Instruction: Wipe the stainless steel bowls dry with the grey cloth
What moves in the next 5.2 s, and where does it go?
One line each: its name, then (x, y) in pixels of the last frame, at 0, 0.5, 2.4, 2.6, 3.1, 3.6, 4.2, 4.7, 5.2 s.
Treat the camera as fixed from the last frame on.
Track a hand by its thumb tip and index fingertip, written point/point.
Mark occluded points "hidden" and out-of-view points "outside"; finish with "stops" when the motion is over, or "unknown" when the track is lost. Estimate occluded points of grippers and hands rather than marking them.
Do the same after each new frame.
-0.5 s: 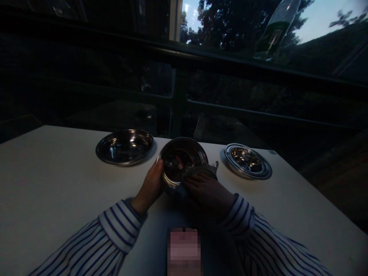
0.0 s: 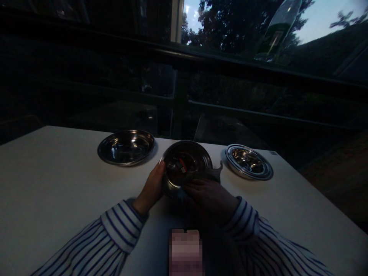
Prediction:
grey cloth: (201, 177) (190, 167) (188, 183) (186, 183) (187, 179) (199, 177) (195, 180) (197, 177) (199, 176)
right hand: (183, 200)/(178, 193) (177, 191)/(172, 174) (177, 213)/(169, 189) (173, 214)/(165, 187) (177, 202)/(169, 182) (185, 202)/(178, 189) (181, 206)/(174, 190) (180, 201)/(174, 186) (180, 201)/(174, 189)

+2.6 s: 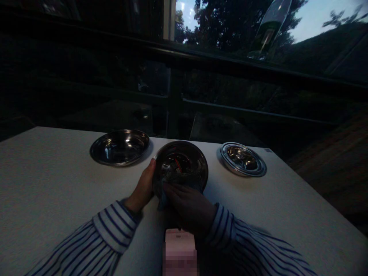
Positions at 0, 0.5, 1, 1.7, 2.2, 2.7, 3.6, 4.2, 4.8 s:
grey cloth: (181, 182) (182, 178) (194, 175) (191, 178) (192, 176) (194, 175) (195, 178) (192, 178) (182, 180)
left hand: (153, 158)/(167, 159) (159, 161)/(168, 152) (156, 161)/(167, 156) (156, 162)/(167, 158) (157, 162)/(167, 158) (157, 163)/(168, 158) (154, 162)/(166, 160) (154, 158)/(167, 157) (156, 159)/(164, 149)
right hand: (168, 213)/(160, 186) (172, 201)/(164, 181) (180, 201)/(174, 189) (176, 205)/(170, 189) (175, 200)/(169, 185) (175, 200)/(169, 188) (181, 208)/(174, 196) (180, 213)/(169, 193) (173, 204)/(164, 185)

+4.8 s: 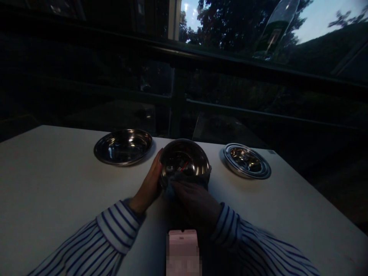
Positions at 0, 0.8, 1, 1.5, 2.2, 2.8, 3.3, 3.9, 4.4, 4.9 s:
deep stainless steel bowl: (185, 168) (184, 171) (185, 174) (185, 173) (182, 173) (184, 171) (183, 174) (187, 175) (186, 174) (185, 177)
grey cloth: (185, 180) (177, 185) (200, 177) (197, 185) (200, 179) (176, 190) (205, 162) (202, 181) (171, 176) (193, 162)
left hand: (160, 159)/(167, 149) (158, 162)/(168, 158) (160, 162)/(169, 158) (159, 163)/(169, 159) (157, 159)/(168, 157) (161, 162)/(170, 158) (167, 162)/(172, 157) (168, 161)/(176, 157) (159, 157)/(177, 161) (166, 160)/(175, 163)
right hand: (176, 205)/(167, 185) (172, 209)/(165, 191) (183, 201)/(178, 193) (178, 206)/(179, 203) (181, 201)/(180, 198) (169, 207)/(164, 189) (192, 181)/(189, 174) (195, 204)/(193, 204) (172, 177)/(163, 175) (196, 155)/(186, 156)

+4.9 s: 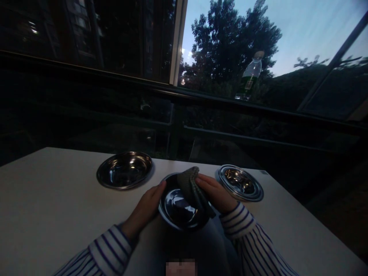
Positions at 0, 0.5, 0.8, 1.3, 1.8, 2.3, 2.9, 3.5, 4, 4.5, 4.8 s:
deep stainless steel bowl: (184, 202) (182, 203) (180, 203) (183, 205) (183, 204) (181, 208) (182, 205) (182, 206) (180, 218) (182, 215) (182, 215)
grey cloth: (191, 186) (183, 190) (172, 186) (181, 187) (177, 190) (173, 194) (176, 194) (179, 195) (169, 216) (181, 199) (169, 208)
left hand: (166, 183)/(174, 186) (179, 194)/(178, 184) (167, 175)/(171, 179) (170, 180)/(171, 176) (166, 186)/(169, 183) (159, 188)/(166, 188) (159, 189)/(167, 188) (161, 189)/(167, 188) (165, 188)/(168, 185) stops
right hand: (194, 179)/(185, 179) (190, 190)/(177, 186) (180, 202)/(170, 184) (187, 188)/(184, 183) (183, 193)/(178, 189) (171, 211)/(171, 215) unknown

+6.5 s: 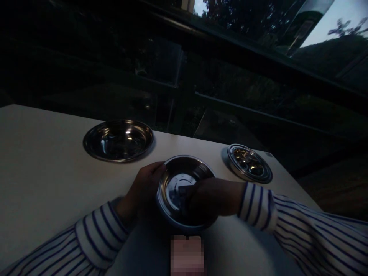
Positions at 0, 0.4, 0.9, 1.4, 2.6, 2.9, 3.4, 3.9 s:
grey cloth: (189, 201) (178, 200) (171, 179) (174, 193) (173, 185) (173, 180) (172, 185) (179, 174)
right hand: (193, 210)/(189, 215) (185, 209)/(181, 212) (174, 189)/(171, 190) (180, 199)/(179, 200) (178, 199)/(176, 198) (177, 192)/(175, 191) (173, 193)/(171, 192) (184, 183)/(181, 184)

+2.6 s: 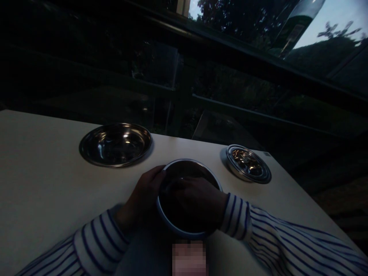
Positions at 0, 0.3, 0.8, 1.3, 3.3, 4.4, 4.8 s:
deep stainless steel bowl: (190, 199) (189, 198) (189, 198) (189, 194) (198, 202) (195, 197) (196, 197)
grey cloth: (174, 189) (174, 184) (173, 189) (179, 177) (199, 204) (180, 191) (183, 177)
right hand: (180, 204)/(177, 202) (178, 196)/(176, 195) (174, 197)/(171, 196) (185, 187)/(182, 187) (204, 209)/(205, 209) (183, 200)/(177, 202) (184, 187)/(177, 186)

